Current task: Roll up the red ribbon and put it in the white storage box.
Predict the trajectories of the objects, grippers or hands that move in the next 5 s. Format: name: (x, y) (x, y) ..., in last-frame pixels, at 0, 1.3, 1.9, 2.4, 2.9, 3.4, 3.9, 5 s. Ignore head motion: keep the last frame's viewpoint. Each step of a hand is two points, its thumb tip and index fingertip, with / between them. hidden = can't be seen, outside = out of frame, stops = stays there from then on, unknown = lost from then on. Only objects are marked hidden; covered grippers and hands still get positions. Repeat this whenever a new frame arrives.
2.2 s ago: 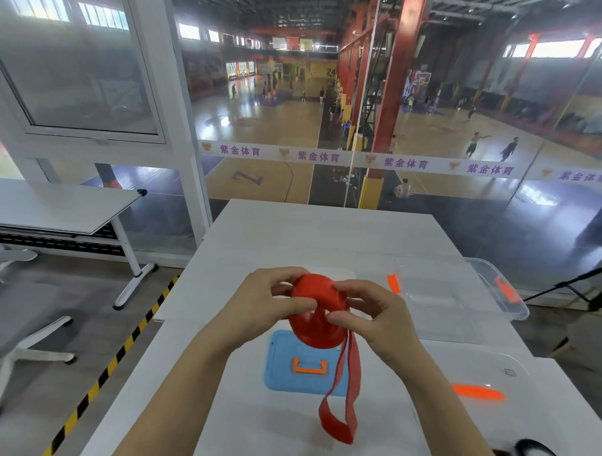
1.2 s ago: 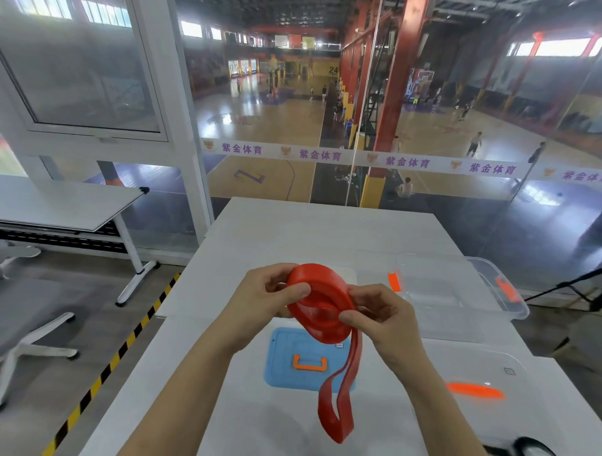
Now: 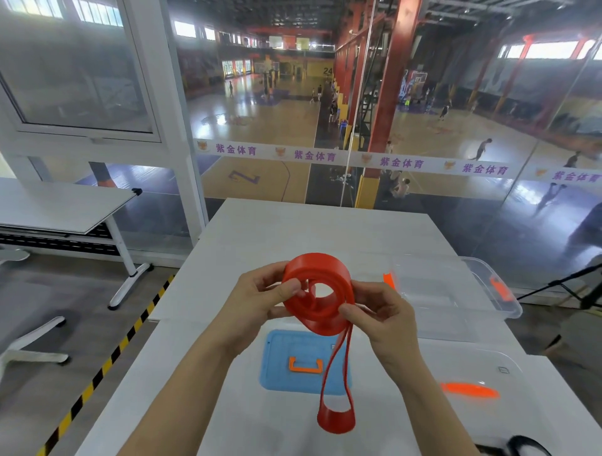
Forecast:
red ribbon: (319, 297) (322, 303) (323, 307) (323, 318) (318, 309) (314, 316) (285, 338) (296, 286)
left hand: (298, 282)/(305, 268) (309, 297)/(312, 284) (314, 294)/(314, 279) (320, 312)/(320, 281) (304, 293)/(308, 277) (305, 313)/(307, 285) (283, 322)/(287, 303) (279, 278)/(284, 281)
right hand: (341, 308)/(350, 287) (342, 304)/(350, 284) (339, 306)/(345, 281) (333, 311)/(340, 293) (338, 312)/(344, 294) (335, 311)/(337, 296) (304, 324)/(307, 307) (321, 292)/(324, 283)

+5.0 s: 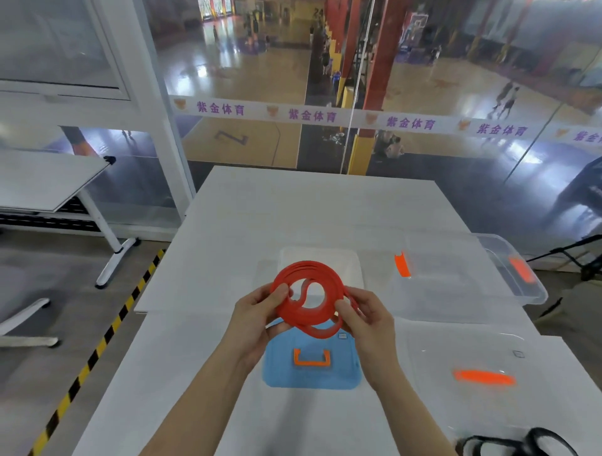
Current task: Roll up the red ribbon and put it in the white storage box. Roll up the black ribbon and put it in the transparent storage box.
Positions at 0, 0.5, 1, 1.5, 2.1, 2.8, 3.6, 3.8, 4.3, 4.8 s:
red ribbon: (309, 297) (317, 268) (310, 267) (300, 277) (300, 285) (306, 279) stops
black ribbon: (522, 445) (522, 445) (522, 445) (522, 445) (522, 445) (522, 445) (522, 445) (522, 445) outside outside
left hand: (285, 286)/(292, 287) (303, 265)/(308, 275) (282, 261)/(276, 253) (277, 269)/(278, 258) (281, 269)/(280, 257) (285, 279)/(281, 269) (379, 370)/(373, 346) (434, 414)/(422, 387) outside outside
right hand: (340, 303)/(342, 291) (335, 264)/(339, 258) (320, 263)/(325, 260) (310, 275)/(315, 270) (315, 279)/(319, 274) (320, 274)/(321, 267) (419, 370)/(415, 355) (475, 415)/(469, 398) outside/(561, 454) outside

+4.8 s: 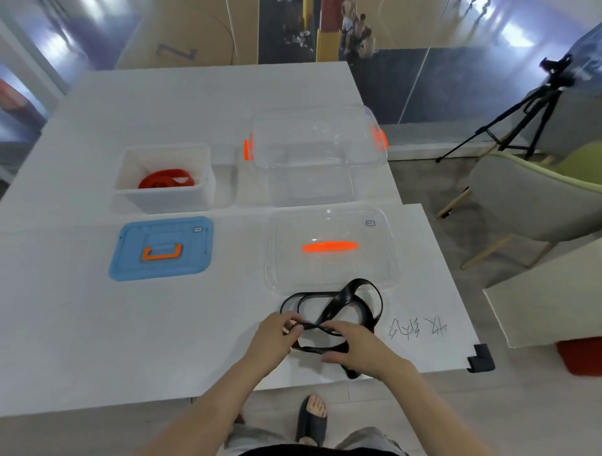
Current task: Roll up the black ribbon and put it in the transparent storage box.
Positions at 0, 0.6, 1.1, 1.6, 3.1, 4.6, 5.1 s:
black ribbon: (334, 320) (348, 318) (369, 326) (365, 321) (330, 283) (341, 276) (338, 281)
left hand: (301, 325)/(306, 322) (328, 285)/(321, 256) (342, 240)/(350, 239) (323, 195)/(327, 205) (311, 237)/(317, 218) (327, 260)/(320, 246) (329, 263)/(316, 248)
right hand: (321, 358)/(321, 323) (363, 288)/(355, 294) (360, 287)/(360, 261) (352, 273)/(368, 248) (336, 278)/(348, 258) (361, 261)/(363, 254) (355, 270)/(366, 255)

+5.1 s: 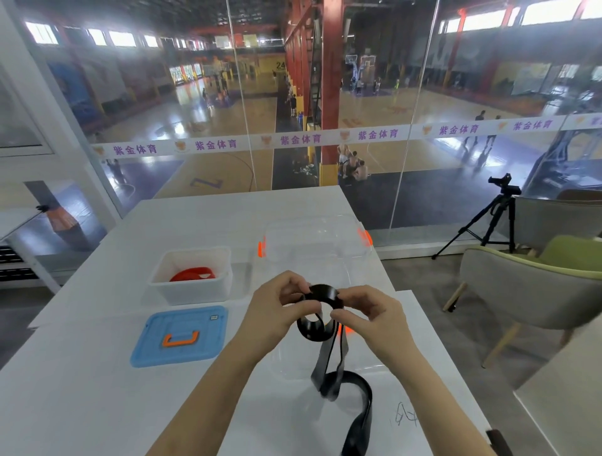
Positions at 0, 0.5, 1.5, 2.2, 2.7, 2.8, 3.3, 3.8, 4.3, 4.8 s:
left hand: (315, 309)/(306, 298) (320, 321)/(323, 302) (307, 298)/(307, 285) (310, 322)/(311, 290) (308, 305)/(313, 289) (308, 309)/(313, 293) (317, 325)/(318, 308) (313, 321)/(312, 306) (315, 311)/(313, 299) (322, 326)/(325, 305)
right hand: (333, 314)/(338, 300) (334, 321)/(329, 307) (334, 325)/(343, 308) (338, 327)/(342, 315) (343, 323)/(351, 304) (344, 320)/(351, 304) (332, 329)/(332, 309) (336, 324)/(339, 305) (336, 328)/(341, 300) (335, 328)/(343, 299)

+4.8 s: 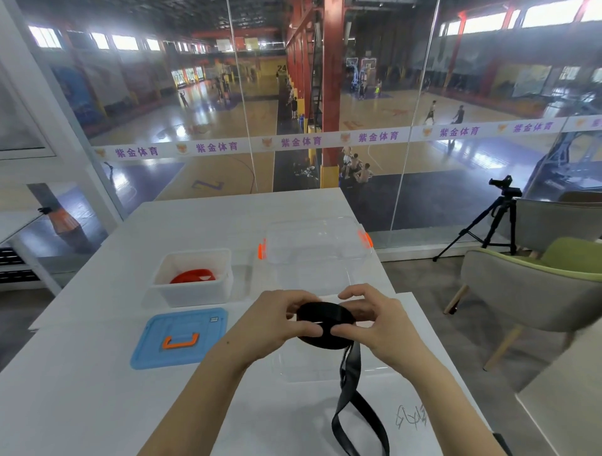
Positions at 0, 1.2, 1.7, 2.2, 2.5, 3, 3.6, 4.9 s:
black ribbon: (325, 325) (330, 326) (333, 323) (334, 313) (331, 320) (330, 314) (332, 313) (336, 313)
left hand: (321, 329)/(324, 308) (326, 321)/(330, 307) (328, 325)/(329, 295) (319, 309)/(325, 295) (323, 318)/(328, 298) (311, 315)/(316, 297) (314, 309)/(322, 294) (320, 307)/(325, 294)
right hand: (334, 330)/(342, 301) (342, 331)/(349, 300) (347, 329)/(354, 300) (351, 324)/(361, 297) (342, 326)/(352, 298) (350, 324)/(360, 297) (353, 325)/(365, 298) (357, 322)/(370, 300)

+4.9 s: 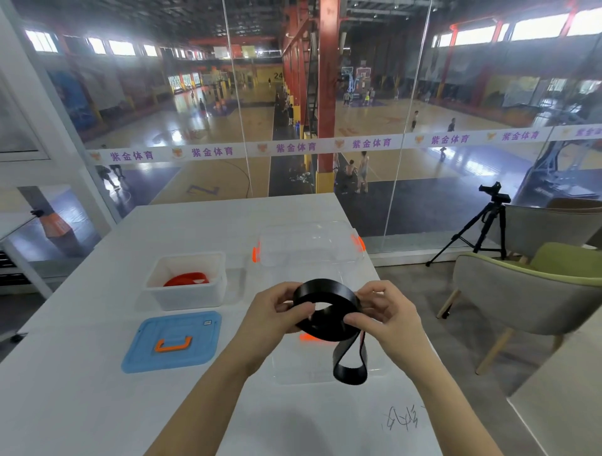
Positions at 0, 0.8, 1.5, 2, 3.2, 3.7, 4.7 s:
black ribbon: (326, 311) (331, 322) (312, 311) (275, 287) (282, 228) (284, 252) (285, 264)
left hand: (311, 306)/(316, 292) (309, 322)/(314, 302) (291, 308)/(301, 295) (265, 283)/(274, 274) (268, 229)/(273, 233) (272, 244)/(259, 235) (274, 249)/(260, 234)
right hand: (347, 320)/(360, 299) (348, 320)/(361, 300) (331, 306)/(334, 292) (298, 283)/(300, 269) (296, 230)/(298, 227) (292, 251)/(295, 250) (292, 260)/(299, 260)

